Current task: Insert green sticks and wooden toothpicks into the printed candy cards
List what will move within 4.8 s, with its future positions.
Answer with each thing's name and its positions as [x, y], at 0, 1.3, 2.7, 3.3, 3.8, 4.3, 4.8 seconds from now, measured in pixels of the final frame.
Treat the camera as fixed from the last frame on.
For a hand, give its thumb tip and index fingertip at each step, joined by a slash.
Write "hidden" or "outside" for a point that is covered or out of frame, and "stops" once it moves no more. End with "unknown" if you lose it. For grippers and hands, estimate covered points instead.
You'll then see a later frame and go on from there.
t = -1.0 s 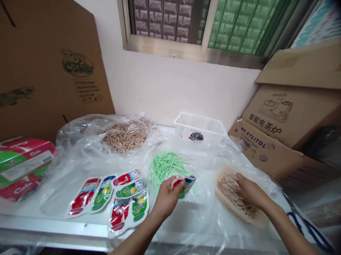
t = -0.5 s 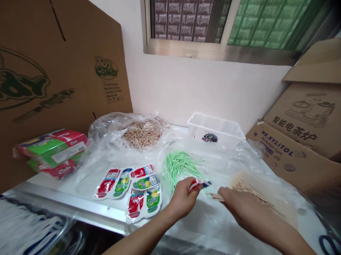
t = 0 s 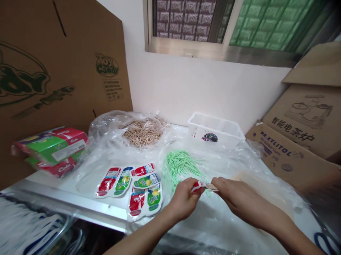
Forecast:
red and green printed candy card: [199, 188] [202, 196] [192, 226] [193, 225] [197, 225] [198, 225] [200, 226]
small bunch of wooden toothpicks: hidden [205, 190] [191, 185] [191, 184] [192, 186] stops
left hand: [203, 188]/[202, 193] [199, 193]/[204, 196] [198, 196]/[200, 195] [196, 192]/[200, 193] [198, 192]/[203, 194] [198, 193]/[202, 194] [198, 196]/[202, 197]

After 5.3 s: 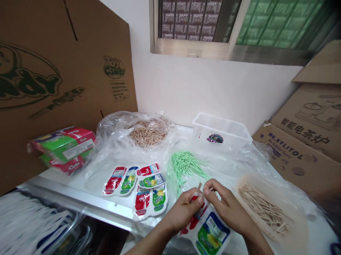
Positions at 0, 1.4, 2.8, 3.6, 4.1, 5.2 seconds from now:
red and green printed candy card: [207, 228] [119, 178] [116, 180] stops
red and green printed candy card: [150, 175] [150, 175] [176, 201] [179, 194] [172, 178] [194, 164]
small bunch of green sticks: hidden hidden hidden hidden [200, 167] [207, 172]
left hand: [205, 198]/[209, 202] [120, 160]/[123, 159] [174, 185]/[178, 185] [186, 180]/[185, 180] [174, 166]/[174, 168] [193, 157]/[195, 160]
right hand: [207, 191]/[205, 196] [172, 192]/[173, 196] [191, 207]/[183, 209] [200, 173]/[200, 169] [201, 171]/[202, 170] [205, 169]/[201, 171]

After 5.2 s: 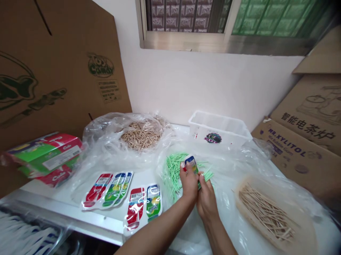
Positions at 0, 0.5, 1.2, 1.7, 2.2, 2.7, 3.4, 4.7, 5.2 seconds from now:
red and green printed candy card: [190, 169] [187, 160] [185, 165] [179, 168] [183, 181] [186, 190] [187, 196] [188, 198] [191, 200]
small bunch of green sticks: [204, 177] [199, 179] [204, 176] [195, 194] [203, 182] [197, 187] [199, 193] [200, 196] [201, 197]
left hand: [189, 162]/[191, 164] [190, 159]/[190, 166] [187, 166]/[185, 172] [181, 167]/[179, 172] [186, 182]/[181, 186] [184, 192]/[188, 188] [183, 200]/[191, 191] [185, 201]/[191, 194] [186, 205]/[194, 195]
right hand: [202, 175]/[197, 176] [201, 184]/[199, 186] [205, 179]/[205, 181] [196, 198]/[196, 197] [204, 187]/[205, 191] [202, 193]/[204, 197] [202, 201]/[208, 205] [200, 204]/[206, 211] [205, 207]/[208, 208]

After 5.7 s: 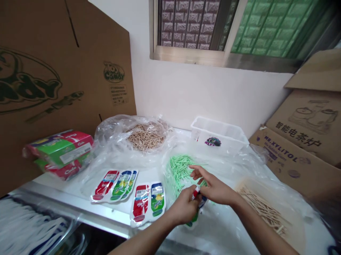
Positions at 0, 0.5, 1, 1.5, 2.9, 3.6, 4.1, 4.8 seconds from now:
red and green printed candy card: [197, 202] [190, 199] [193, 200] [195, 201] [193, 202] [196, 196] [198, 197] [200, 192]
left hand: [204, 195]/[203, 199] [196, 187]/[194, 193] [199, 189]/[197, 193] [201, 190]/[199, 196] [199, 195]/[199, 201] [201, 199]/[196, 206] [203, 194]/[199, 200] [203, 184]/[200, 190]
right hand: [204, 189]/[191, 168] [202, 184]/[198, 186] [202, 185]/[201, 187] [202, 186]/[200, 185] [204, 190]/[199, 186] [254, 195]/[249, 192] [256, 195]/[256, 197] [261, 193]/[258, 194]

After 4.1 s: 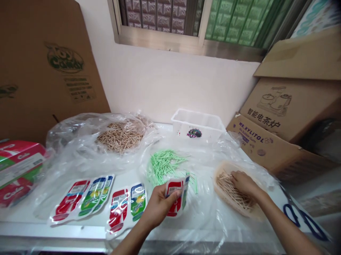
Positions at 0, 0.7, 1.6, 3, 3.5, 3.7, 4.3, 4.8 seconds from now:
red and green printed candy card: [176, 196] [178, 190] [192, 162] [182, 180] [179, 187] [182, 190] [181, 217] [181, 220]
small bunch of wooden toothpicks: hidden [232, 173] [213, 170] [196, 175] [189, 184] [189, 186] [185, 181] [178, 182]
left hand: [182, 192]/[179, 198] [181, 182]/[179, 187] [190, 160]/[191, 159] [181, 180]/[182, 184] [178, 190]/[181, 190] [176, 195]/[181, 195] [180, 191]/[181, 200] [180, 195]/[182, 201]
right hand: [233, 179]/[233, 181] [236, 176]/[234, 178] [211, 168]/[207, 172] [198, 181]/[200, 187] [192, 190]/[194, 193] [192, 193]/[195, 195] [183, 190]/[181, 186] [179, 185]/[178, 189]

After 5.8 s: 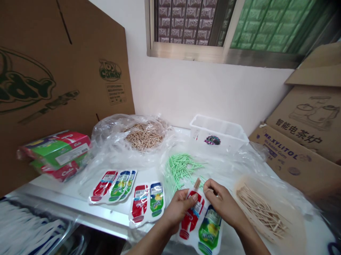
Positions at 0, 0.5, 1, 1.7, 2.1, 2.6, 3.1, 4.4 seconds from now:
red and green printed candy card: [201, 223] [203, 226] [202, 226] [197, 206] [191, 193] [153, 194] [112, 190] [115, 185]
red and green printed candy card: [148, 201] [148, 201] [148, 201] [148, 201] [148, 201] [148, 201] [145, 207] [171, 208]
left hand: [200, 197]/[202, 204] [200, 198]/[204, 204] [200, 199]/[205, 205] [195, 198]/[197, 198] [188, 200]/[185, 175] [152, 185]/[152, 182] [118, 179]/[113, 168] [167, 185]/[167, 183]
right hand: [204, 190]/[205, 194] [203, 188]/[201, 195] [203, 188]/[201, 192] [207, 194]/[202, 185] [210, 192]/[202, 183] [169, 187]/[169, 191] [153, 190]/[153, 189] [184, 192]/[182, 188]

